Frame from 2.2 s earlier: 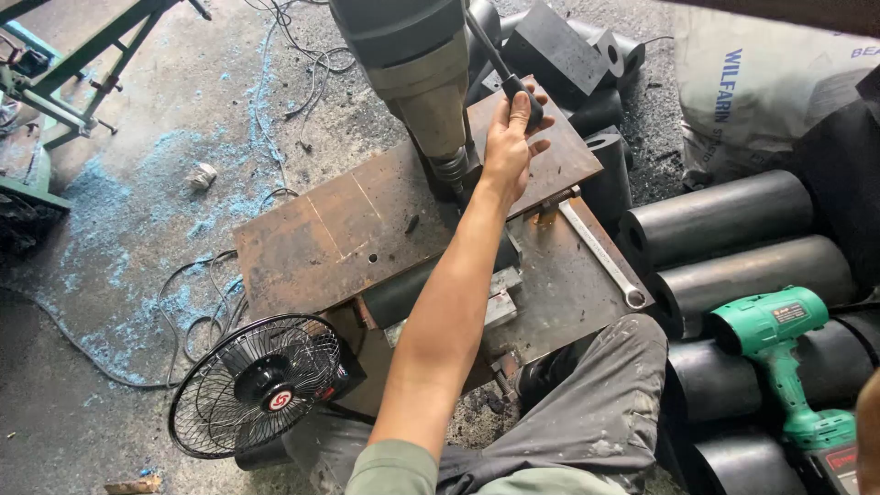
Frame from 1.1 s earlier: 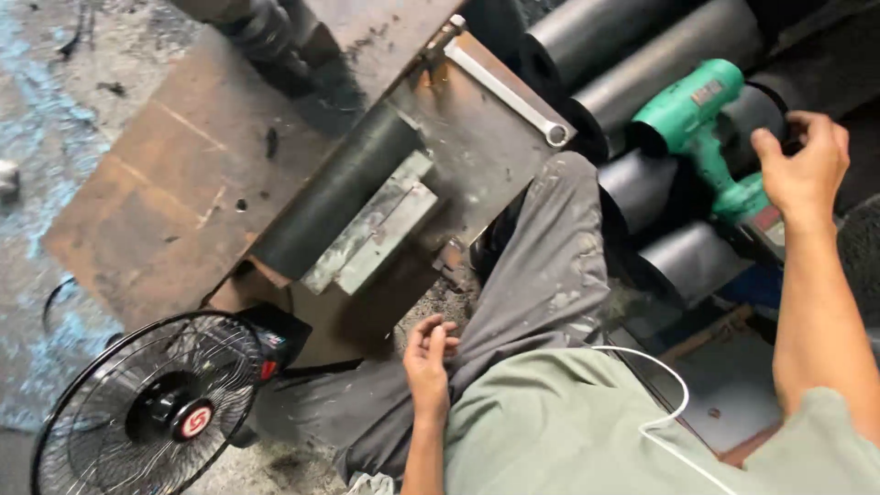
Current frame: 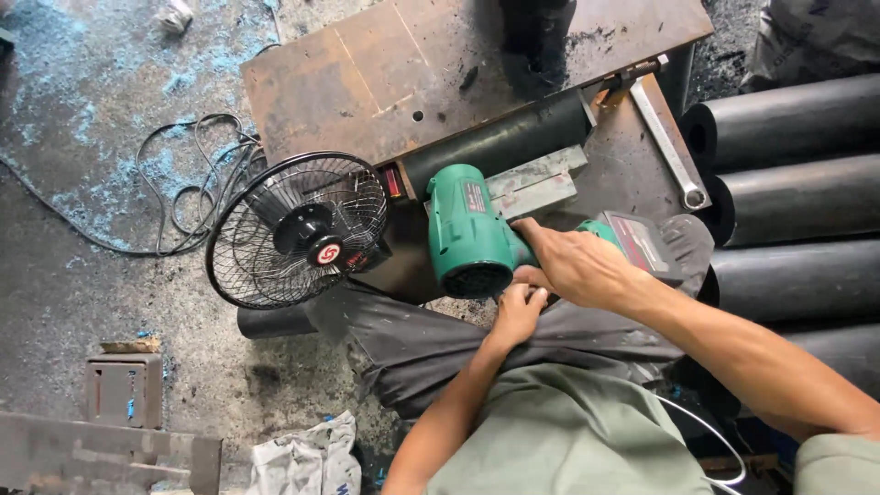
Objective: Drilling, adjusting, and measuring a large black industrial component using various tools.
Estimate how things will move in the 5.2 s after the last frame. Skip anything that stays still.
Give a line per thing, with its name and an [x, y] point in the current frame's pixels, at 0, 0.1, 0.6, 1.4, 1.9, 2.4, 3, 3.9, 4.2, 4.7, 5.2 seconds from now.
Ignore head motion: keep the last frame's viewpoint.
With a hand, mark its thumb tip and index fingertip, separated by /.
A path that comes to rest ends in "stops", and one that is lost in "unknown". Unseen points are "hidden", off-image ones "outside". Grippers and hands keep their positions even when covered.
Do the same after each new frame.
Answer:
green cordless impact wrench: [512, 245] [496, 245] [518, 184] [630, 127] [546, 173] [686, 225] [579, 332] [530, 354] [585, 363] [865, 261] [834, 251]
left hand: [542, 291]/[541, 292] [539, 293]/[542, 288] [522, 294]/[523, 283] [484, 299]/[487, 289] [501, 252]/[500, 235] [534, 254]/[523, 216] [536, 259]/[531, 220] [532, 264]/[520, 222] [530, 266]/[518, 233] [539, 256]/[518, 238] [538, 253]/[528, 253]
right hand: [520, 273]/[525, 224] [509, 270]/[516, 221] [546, 221]/[571, 182] [654, 155]/[666, 162] [598, 253]/[604, 267] [677, 302]/[695, 291] [604, 376]/[579, 330] [588, 405]/[548, 339] [622, 409]/[611, 367] [801, 325]/[854, 325] [793, 307]/[849, 311]

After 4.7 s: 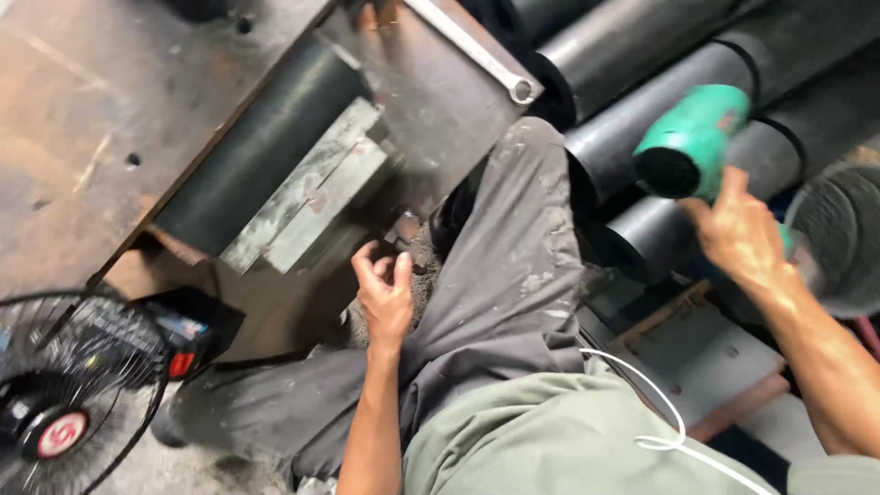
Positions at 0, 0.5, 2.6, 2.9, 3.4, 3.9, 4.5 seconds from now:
green cordless impact wrench: [708, 158] [689, 129] [662, 124] stops
large silver combination wrench: [470, 44] [470, 44] hidden outside [479, 26] outside outside
left hand: [406, 254]/[377, 241] [407, 244]/[400, 245] [279, 129]/[274, 141] [283, 129]/[278, 141] [280, 130]/[275, 143] [284, 129]/[280, 148] [297, 145]/[291, 173]
right hand: [682, 198]/[727, 176] [672, 170]/[721, 151] unknown

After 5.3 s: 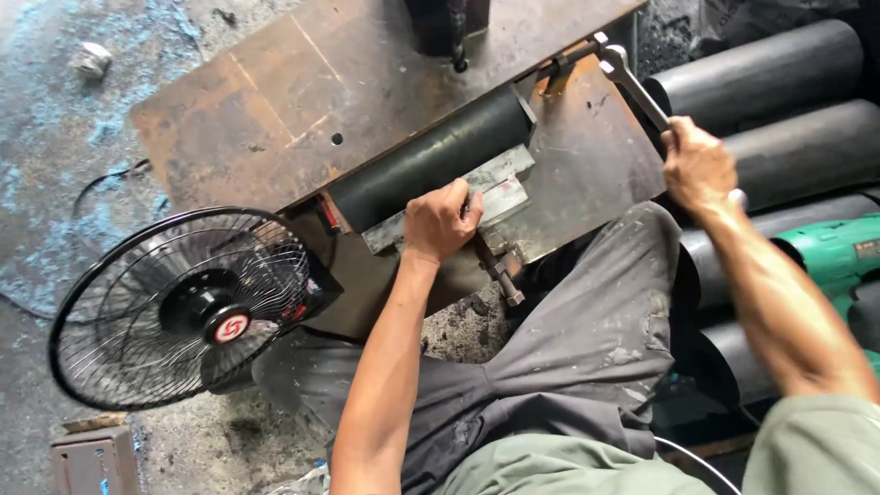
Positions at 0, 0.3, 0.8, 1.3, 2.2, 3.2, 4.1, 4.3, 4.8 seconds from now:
large silver combination wrench: [663, 124] [715, 71] [674, 50] [650, 107] [679, 45] [635, 124] [662, 108] [626, 134] [691, 47]
long dark bolt with shiny hex head: [579, 51] [583, 58] [581, 61] [578, 50] [582, 63] [581, 62] [582, 50] [578, 70] [576, 53]
left hand: [478, 192]/[460, 202] [483, 187]/[462, 198] [481, 182]/[462, 196] [481, 176]/[462, 191] [477, 174]/[461, 191] stops
right hand: [662, 135]/[668, 126] [702, 78]/[703, 80] [670, 58]/[690, 47] [640, 106]/[654, 105] [688, 57]/[701, 55] [640, 134]/[646, 130] [654, 114]/[663, 120] [624, 139]/[632, 136] [669, 58]/[678, 64]

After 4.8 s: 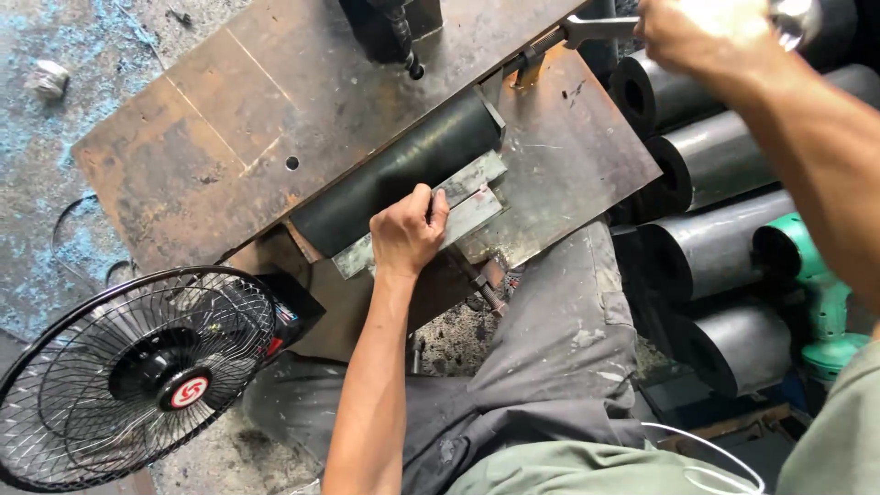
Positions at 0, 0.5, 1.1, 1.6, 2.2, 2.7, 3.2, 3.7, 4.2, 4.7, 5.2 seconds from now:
large silver combination wrench: [674, 26] [675, 47] [664, 95] [694, 41] [617, 116] [702, 36] [692, 38] [654, 102] [671, 37] [623, 133] [602, 132]
right hand: [650, 41]/[661, 46] [656, 48]/[666, 57] [661, 100]/[665, 98] [675, 44]/[673, 41] [630, 152]/[625, 115] [689, 32]/[670, 33] [691, 7]/[684, 9] [652, 110]/[651, 99] [652, 47]/[652, 54] [624, 156]/[628, 125] [582, 13]/[576, 40]

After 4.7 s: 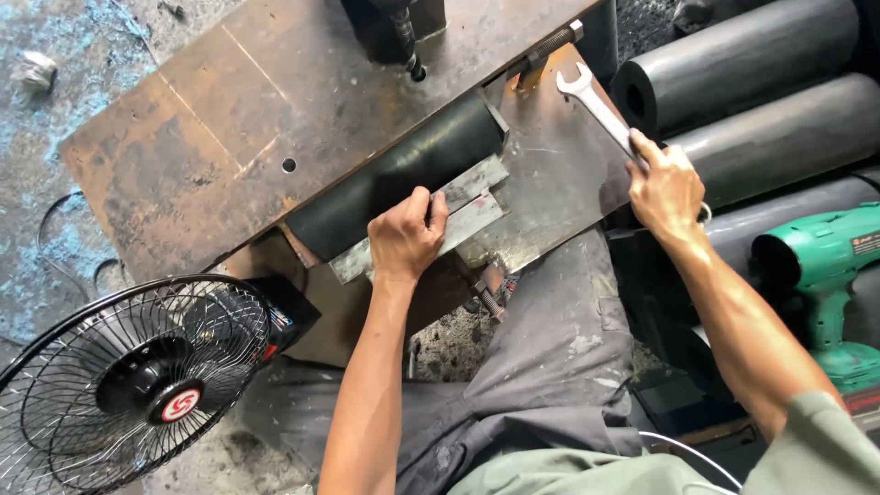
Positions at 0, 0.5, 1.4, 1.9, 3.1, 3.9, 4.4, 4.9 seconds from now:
large silver combination wrench: [628, 142] [582, 73] stops
steel plate with square tube spacer: [495, 110] [495, 110] [495, 110] [495, 110] [495, 110] [513, 134] [550, 132] outside
right hand: [629, 165]/[634, 133] [589, 17]/[582, 44] [572, 45]/[566, 46] [566, 35]/[555, 51] [547, 65]/[552, 56] [520, 161]/[511, 119] [564, 146]/[581, 108] outside

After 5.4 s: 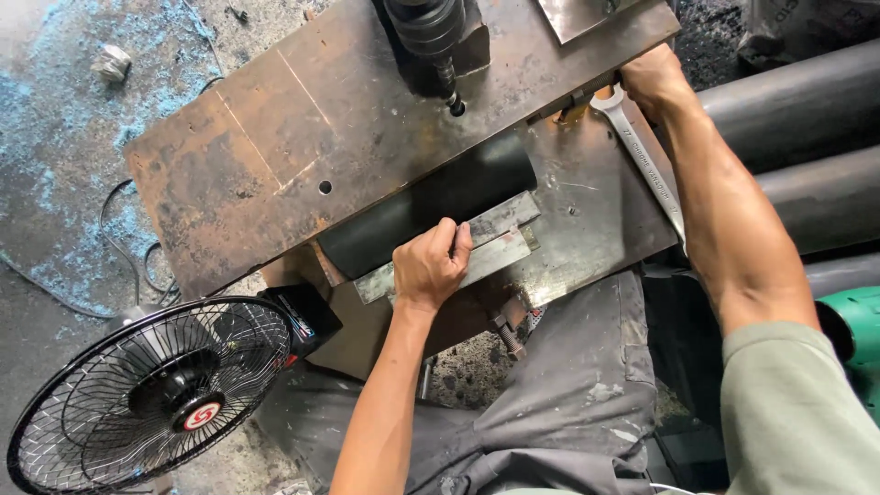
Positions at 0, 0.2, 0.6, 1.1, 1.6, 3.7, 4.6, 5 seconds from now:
large silver combination wrench: [643, 165] [643, 165] [643, 165] [643, 165] [653, 181] [679, 389] [566, 446] outside
rusty vise clamping bolt: [506, 336] [506, 336] [506, 336] [506, 336] [506, 336] [506, 336] [478, 335] [481, 366]
left hand: [466, 222]/[449, 243] [467, 220]/[450, 242] [468, 220]/[450, 240] [468, 219]/[450, 240] [466, 220]/[448, 243] [494, 336]/[522, 337] [489, 309]/[517, 306] [508, 296]/[532, 305]
right hand: [617, 50]/[620, 71] [627, 48]/[621, 50] [635, 68]/[624, 66] [609, 161]/[614, 156] [687, 152]/[674, 137] [819, 362]/[808, 373] [687, 301]/[687, 302] [549, 455]/[573, 416]

